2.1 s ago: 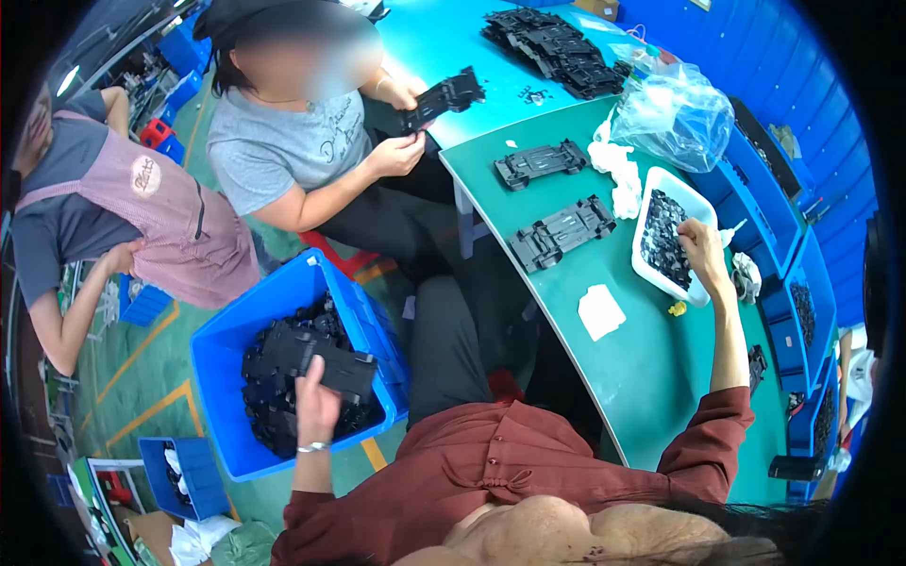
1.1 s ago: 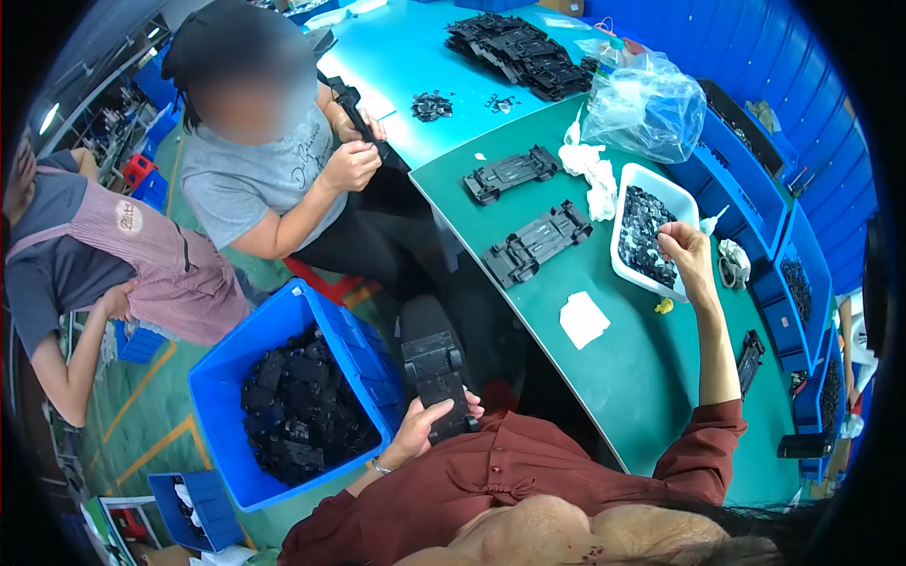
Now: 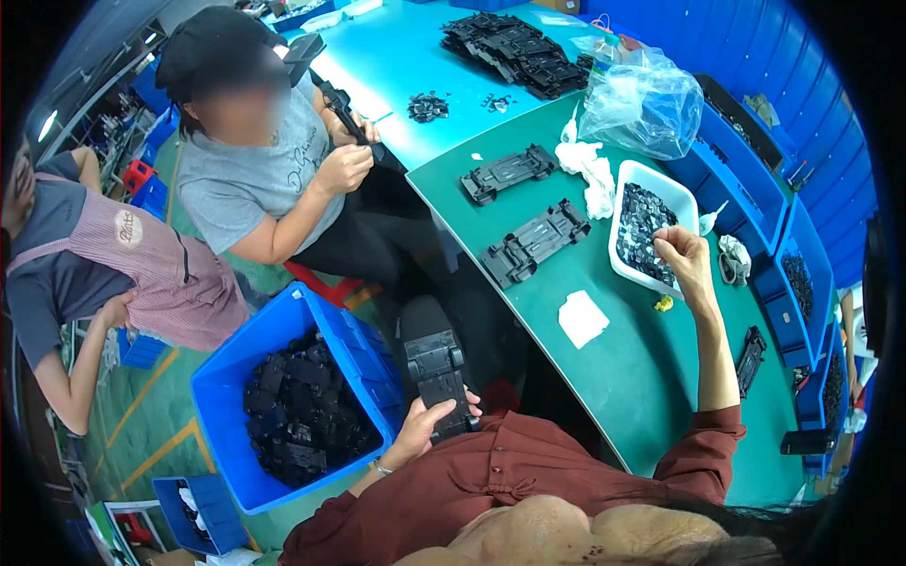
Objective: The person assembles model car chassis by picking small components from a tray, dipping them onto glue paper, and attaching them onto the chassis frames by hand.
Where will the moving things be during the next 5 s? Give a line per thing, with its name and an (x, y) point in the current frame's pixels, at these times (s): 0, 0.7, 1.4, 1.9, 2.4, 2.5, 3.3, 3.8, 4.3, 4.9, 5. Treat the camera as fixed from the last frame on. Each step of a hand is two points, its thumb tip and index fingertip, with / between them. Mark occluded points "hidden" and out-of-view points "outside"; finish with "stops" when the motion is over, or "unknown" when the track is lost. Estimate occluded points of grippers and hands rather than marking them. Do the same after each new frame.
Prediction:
black model car chassis: hidden (441, 386) (448, 380) (453, 375) stops
tiny black plastic component: hidden hidden hidden hidden hidden hidden (654, 234) (653, 244) (661, 272) (658, 290) (661, 286)
right hand: (657, 240)/(654, 239) (666, 246)/(663, 243) (671, 252)/(666, 249) (660, 258)/(659, 254) (636, 260)/(635, 253) (638, 253)/(637, 249) (661, 234)/(653, 237) (658, 248)/(653, 243) (666, 282)/(673, 272) (665, 299)/(670, 290) (659, 289)/(671, 287)

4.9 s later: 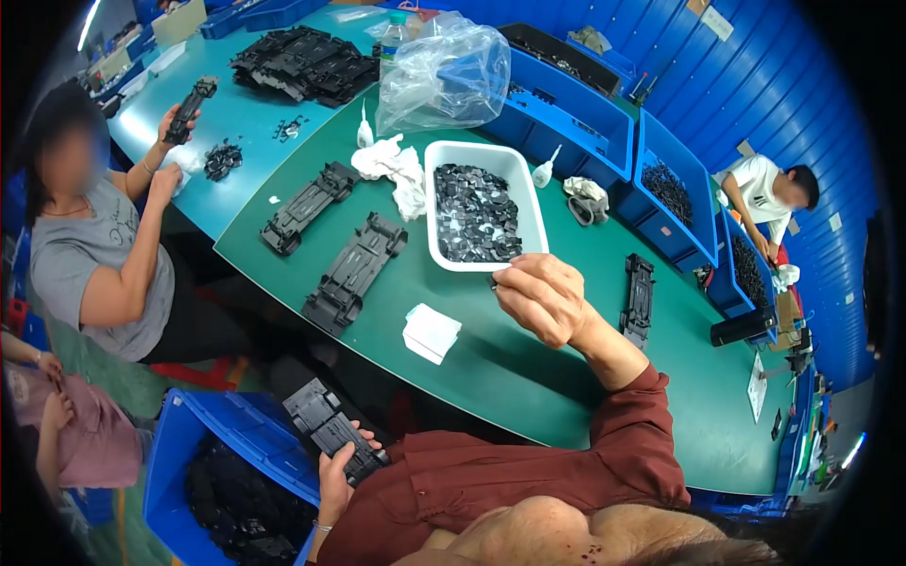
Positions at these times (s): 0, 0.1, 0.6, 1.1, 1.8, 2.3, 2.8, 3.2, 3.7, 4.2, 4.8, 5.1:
tiny black plastic component: (494, 287) (496, 281) (475, 283) (436, 308) (420, 308) (419, 310) (420, 308) (418, 310) hidden hidden hidden (428, 302)
right hand: (507, 292)/(507, 284) (497, 282)/(508, 279) (481, 284)/(480, 281) (441, 309)/(441, 305) (428, 310)/(427, 303) (427, 312)/(425, 305) (428, 312)/(426, 305) (427, 313)/(425, 306) (434, 317)/(424, 312) (434, 327)/(422, 314) (432, 327)/(426, 320) (433, 302)/(434, 305)

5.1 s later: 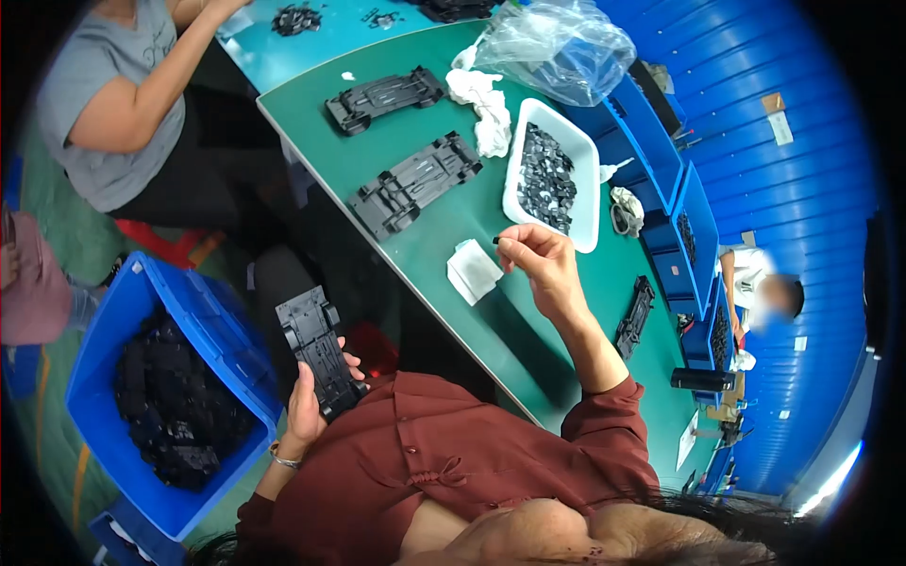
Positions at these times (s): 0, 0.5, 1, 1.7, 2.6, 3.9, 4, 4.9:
black model car chassis: (320, 352) (317, 356) (316, 354) (314, 352) (316, 353) (337, 336) (335, 337) hidden
tiny black plastic component: (497, 241) (511, 260) (497, 247) (472, 244) hidden (510, 293) (509, 292) (477, 249)
right hand: (504, 243)/(500, 246) (520, 259)/(519, 262) (504, 250)/(501, 252) (481, 251)/(481, 244) (507, 281)/(504, 269) (518, 291)/(519, 298) (515, 291)/(518, 298) (486, 255)/(486, 249)

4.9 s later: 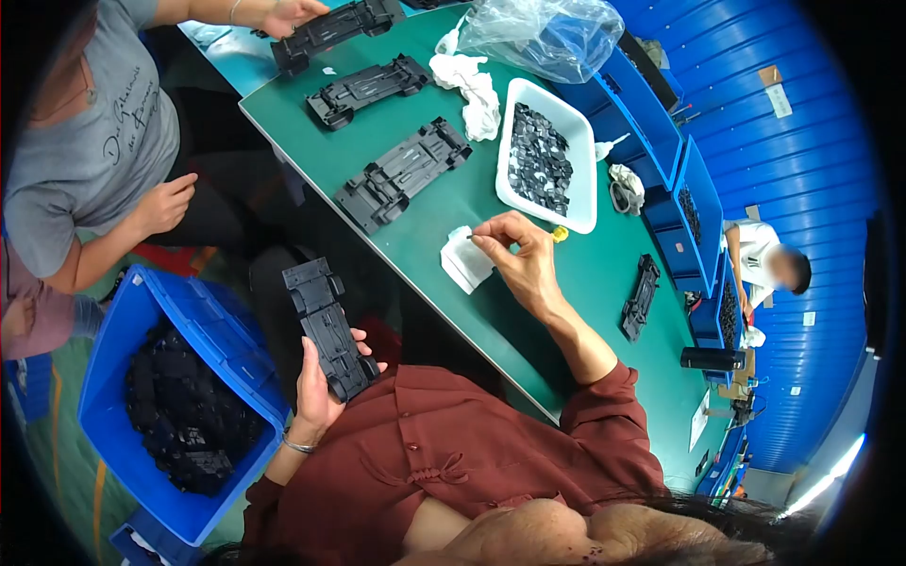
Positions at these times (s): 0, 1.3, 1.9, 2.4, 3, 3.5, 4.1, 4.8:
black model car chassis: hidden (323, 327) (340, 350) (350, 379) (320, 343) (326, 326) (330, 319) (352, 311)
tiny black plastic component: (470, 236) (477, 232) (426, 366) (404, 383) (401, 351) (384, 352) (374, 356) hidden
right hand: (479, 241)/(480, 235) (484, 235)/(485, 231) (433, 369)/(433, 362) (411, 381)/(410, 377) (408, 354)/(405, 345) (390, 348)/(389, 345) (389, 359)/(388, 353) (415, 363)/(415, 364)

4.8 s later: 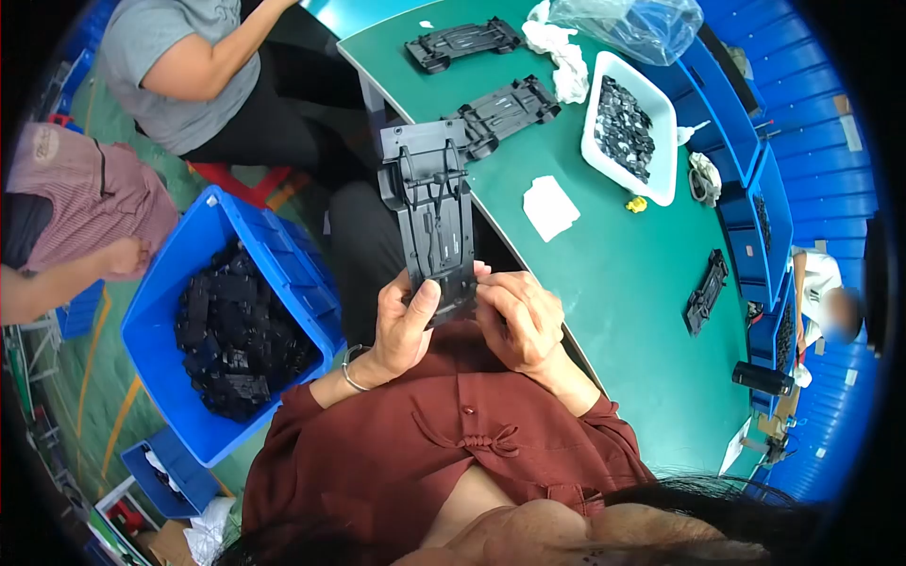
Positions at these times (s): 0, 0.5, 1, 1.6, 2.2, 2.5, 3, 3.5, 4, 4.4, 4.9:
black model car chassis: (433, 224) (461, 227) (462, 227) (460, 229) (464, 229) (457, 229) stops
left hand: (431, 282)/(463, 261) (461, 299)/(485, 268) (462, 299)/(487, 270) (458, 300)/(478, 272) (458, 293)/(481, 272) (450, 293)/(472, 269) (443, 286)/(472, 271) (439, 285)/(463, 276) (435, 281)/(453, 291) (442, 287)/(462, 277) (444, 287)/(460, 281)
right hand: (486, 290)/(487, 284) (506, 296)/(513, 287) (505, 299)/(514, 289) (501, 300)/(510, 287) (503, 290)/(507, 282) (496, 290)/(501, 281) (489, 285)/(494, 283) (487, 288)/(492, 283) (486, 290)/(491, 281) (483, 288)/(487, 281) (485, 291)/(485, 285)

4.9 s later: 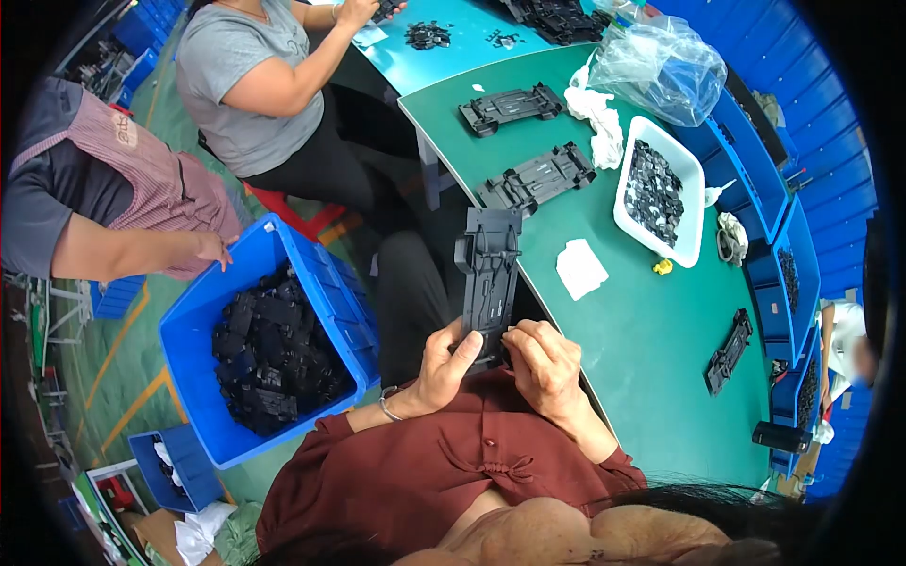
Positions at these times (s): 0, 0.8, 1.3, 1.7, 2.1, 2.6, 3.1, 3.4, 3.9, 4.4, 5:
black model car chassis: (488, 286) (479, 290) (466, 285) (468, 287) (470, 286) stops
left hand: (477, 333)/(492, 330) (465, 327)/(485, 326) (455, 322)/(477, 319) (455, 325)/(481, 316) (460, 326)/(486, 314) (463, 326)/(485, 321) (466, 328)/(487, 324) stops

